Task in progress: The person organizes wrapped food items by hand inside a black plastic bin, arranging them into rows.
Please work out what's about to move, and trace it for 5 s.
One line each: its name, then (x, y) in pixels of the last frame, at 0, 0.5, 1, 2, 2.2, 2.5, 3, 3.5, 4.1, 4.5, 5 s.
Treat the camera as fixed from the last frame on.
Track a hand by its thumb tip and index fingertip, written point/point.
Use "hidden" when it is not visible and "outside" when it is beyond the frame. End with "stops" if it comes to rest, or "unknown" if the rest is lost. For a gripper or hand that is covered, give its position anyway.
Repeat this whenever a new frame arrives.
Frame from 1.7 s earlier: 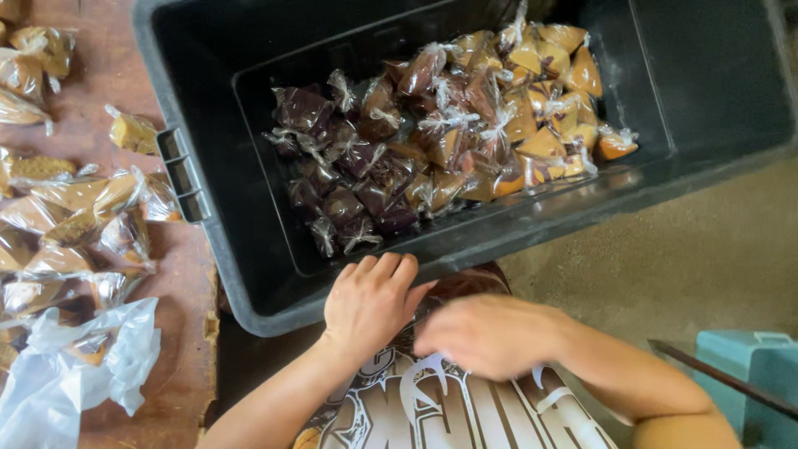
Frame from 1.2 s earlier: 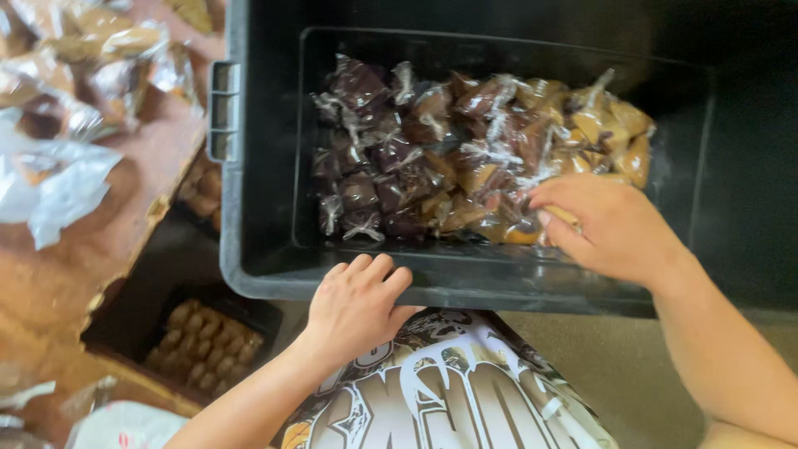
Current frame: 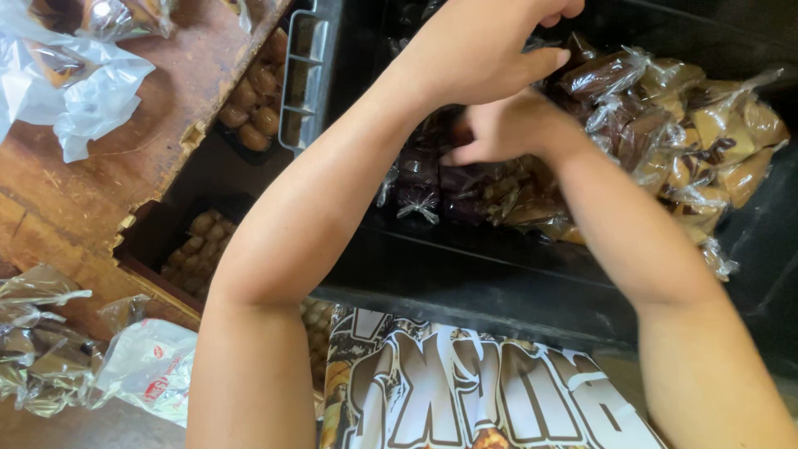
black plastic bin: hidden hidden (545, 173) (568, 163) stops
dark purple wrapped cake: (418, 185) (407, 216) (434, 218) (426, 190) (426, 192) (427, 201) (422, 206) (416, 202) stops
right hand: (446, 162)/(457, 128) (383, 220)/(370, 187) (400, 210)/(405, 201) (464, 157)/(469, 125) (427, 177)/(423, 139) (424, 192)/(416, 148) (424, 211)/(422, 177) (472, 208)/(445, 186) (448, 135)/(444, 135) (465, 129)/(477, 86) (450, 119)/(463, 101)

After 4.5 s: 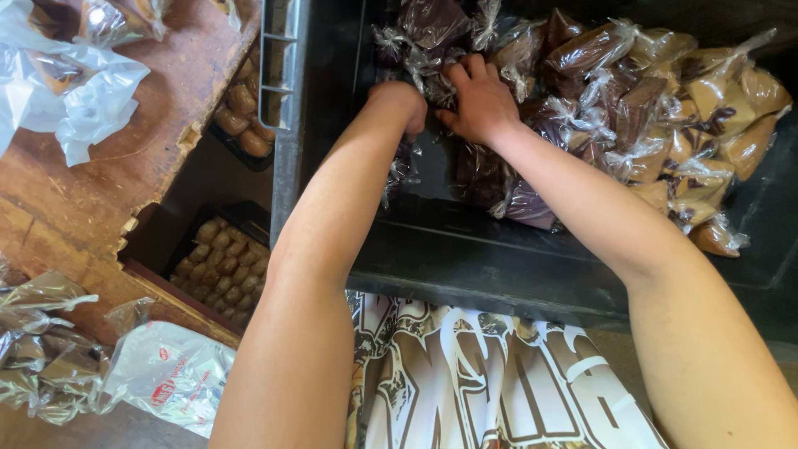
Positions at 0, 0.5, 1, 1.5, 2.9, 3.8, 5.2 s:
dark purple wrapped cake: (431, 21) (431, 21) (435, 53) (430, 26) (438, 13) (454, 20) hidden
brown wrapped cake wedge: hidden hidden hidden hidden (475, 82) hidden (441, 23)
left hand: (410, 130)/(410, 120) (405, 131)/(409, 118) (401, 71)/(401, 54) (402, 18)/outside (413, 64)/(418, 48) (423, 37)/(436, 4) outside
right hand: (443, 113)/(451, 69) (427, 105)/(439, 87) (395, 133)/(392, 111) (430, 87)/(441, 32) (481, 100)/(474, 57) (476, 72)/(476, 26) (470, 14)/(424, 43)

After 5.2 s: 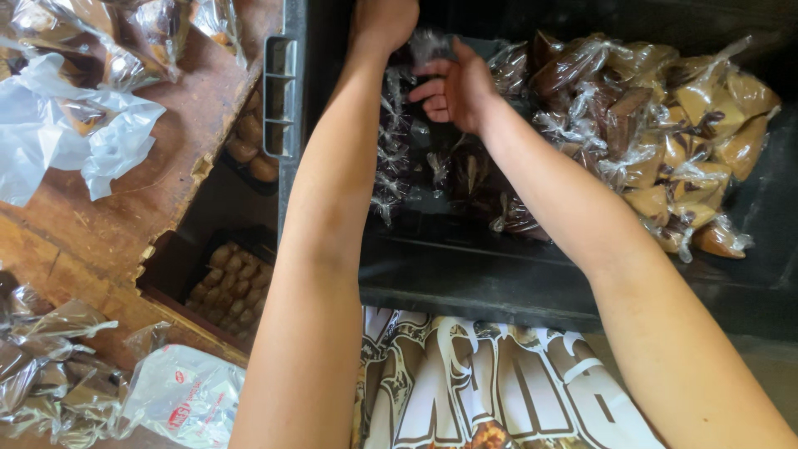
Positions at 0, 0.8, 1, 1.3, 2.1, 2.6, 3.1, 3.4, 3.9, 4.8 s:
brown wrapped cake wedge: hidden (442, 175) (448, 151) (461, 116) (446, 61) hidden hidden hidden hidden hidden
reddish-brown wrapped cake wedge: hidden hidden hidden hidden hidden hidden (488, 111) (492, 116) (501, 103) (459, 67)
left hand: outside (420, 85)/(425, 34) (420, 97)/(426, 45) (414, 95)/(418, 49) (417, 99)/(418, 43) (424, 88)/(425, 62) (437, 162)/(448, 138) (426, 189)/(432, 168) (441, 173)/(471, 143) (459, 151)/(472, 118)
right hand: (457, 41)/(416, 69) (457, 208)/(424, 183) (453, 168)/(430, 147) (474, 108)/(458, 87) (440, 69)/(439, 54) (463, 138)/(459, 110) (495, 131)/(497, 112) (495, 135)/(503, 100) (519, 111)/(517, 83) (481, 208)/(478, 181)

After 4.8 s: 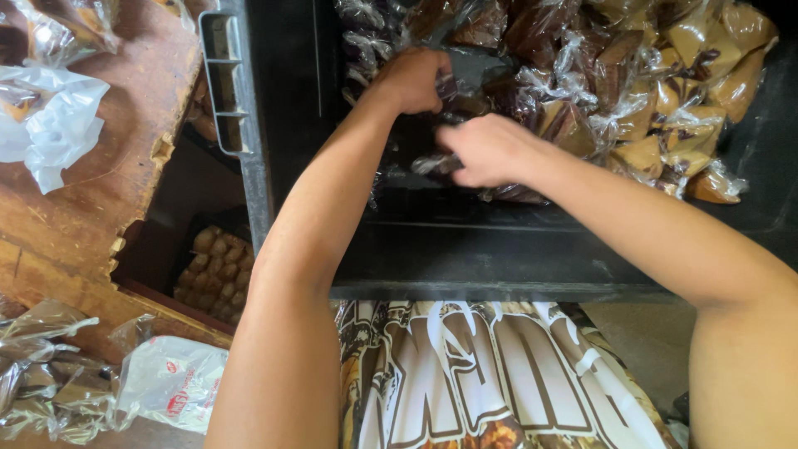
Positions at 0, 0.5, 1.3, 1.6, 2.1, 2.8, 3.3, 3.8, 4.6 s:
dark wrapped cake piece: hidden hidden (509, 106) (509, 106) (495, 96) (449, 101) hidden hidden hidden
left hand: (435, 111)/(446, 72) (423, 160)/(417, 150) (410, 154)/(416, 131) (415, 157)/(412, 142) (427, 125)/(438, 116) (443, 129)/(448, 73) (411, 112)/(403, 107) (432, 129)/(423, 118) (434, 111)/(421, 86)
right hand: (463, 173)/(457, 143) (460, 159)/(448, 128) (448, 196)/(441, 191) (441, 196)/(423, 192) (497, 124)/(514, 91) (459, 102)/(449, 87) (469, 109)/(465, 76) (482, 135)/(467, 97) (463, 114)/(451, 110)

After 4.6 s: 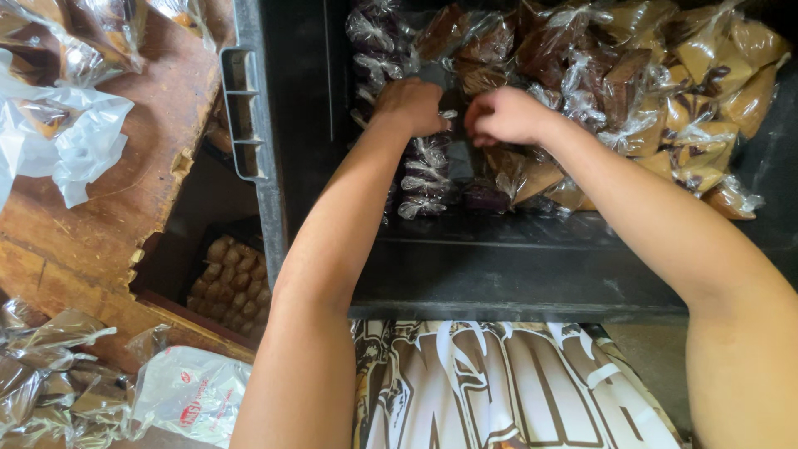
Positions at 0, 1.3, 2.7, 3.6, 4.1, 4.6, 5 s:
reddish-brown wrapped cake wedge: (439, 32) (439, 32) (454, 51) hidden hidden hidden hidden
brown wrapped cake wedge: (486, 41) (486, 41) (486, 41) (486, 41) (465, 53) (456, 40) hidden
small brown wrapped cake wedge: hidden hidden hidden (500, 163) (476, 194) stops
left hand: (448, 129)/(434, 104) (444, 125)/(432, 58) (431, 90)/(438, 40) (447, 109)/(443, 61) (446, 107)/(441, 103) (458, 80)/(454, 67) (444, 67)/(438, 38)
right hand: (476, 131)/(464, 127) (468, 113)/(477, 70) (455, 62)/(467, 31) (506, 140)/(495, 121) (480, 73)/(475, 33) (444, 31)/(452, 29) (515, 55)/(523, 46)

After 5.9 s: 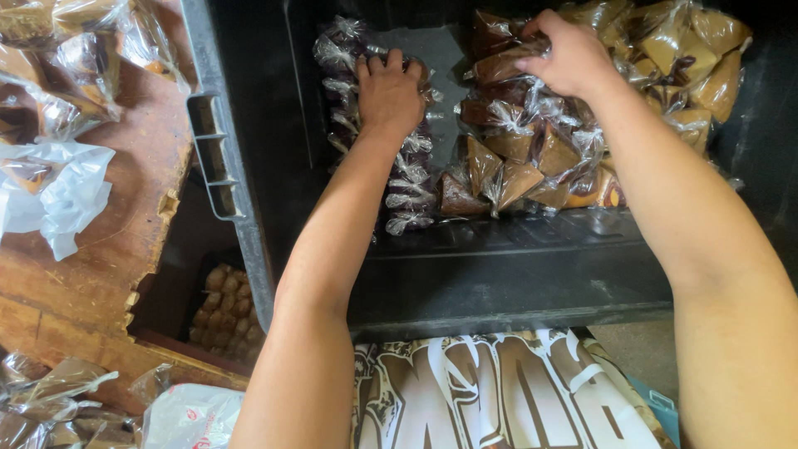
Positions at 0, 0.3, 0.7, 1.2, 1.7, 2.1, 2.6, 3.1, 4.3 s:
long brown wrapped cake: (509, 64) (515, 46) (472, 38) (426, 36) (429, 44) (431, 39) (397, 38) stops
small brown wrapped cake wedge: (460, 197) (460, 197) (460, 197) (460, 197) (460, 197) (460, 197) (460, 197) (460, 197) (451, 214)
brown wrapped cake slice: (509, 143) (509, 143) (509, 143) hidden hidden hidden (500, 146) (713, 92) (677, 108)
left hand: (422, 99)/(412, 64) (423, 98)/(416, 67) (418, 80)/(395, 26) (416, 69)/(389, 16) (412, 61)/(396, 17) (421, 73)/(423, 37) (431, 104)/(423, 67) (439, 154)/(430, 146) (450, 199)/(449, 182)
right hand: (518, 70)/(533, 34) (540, 31)/(546, 21) (502, 36)/(498, 45) (455, 44)/(447, 38) (438, 60)/(441, 49) (445, 72)/(447, 47) (507, 166)/(493, 130) (707, 114)/(703, 71) (682, 111)/(681, 99)

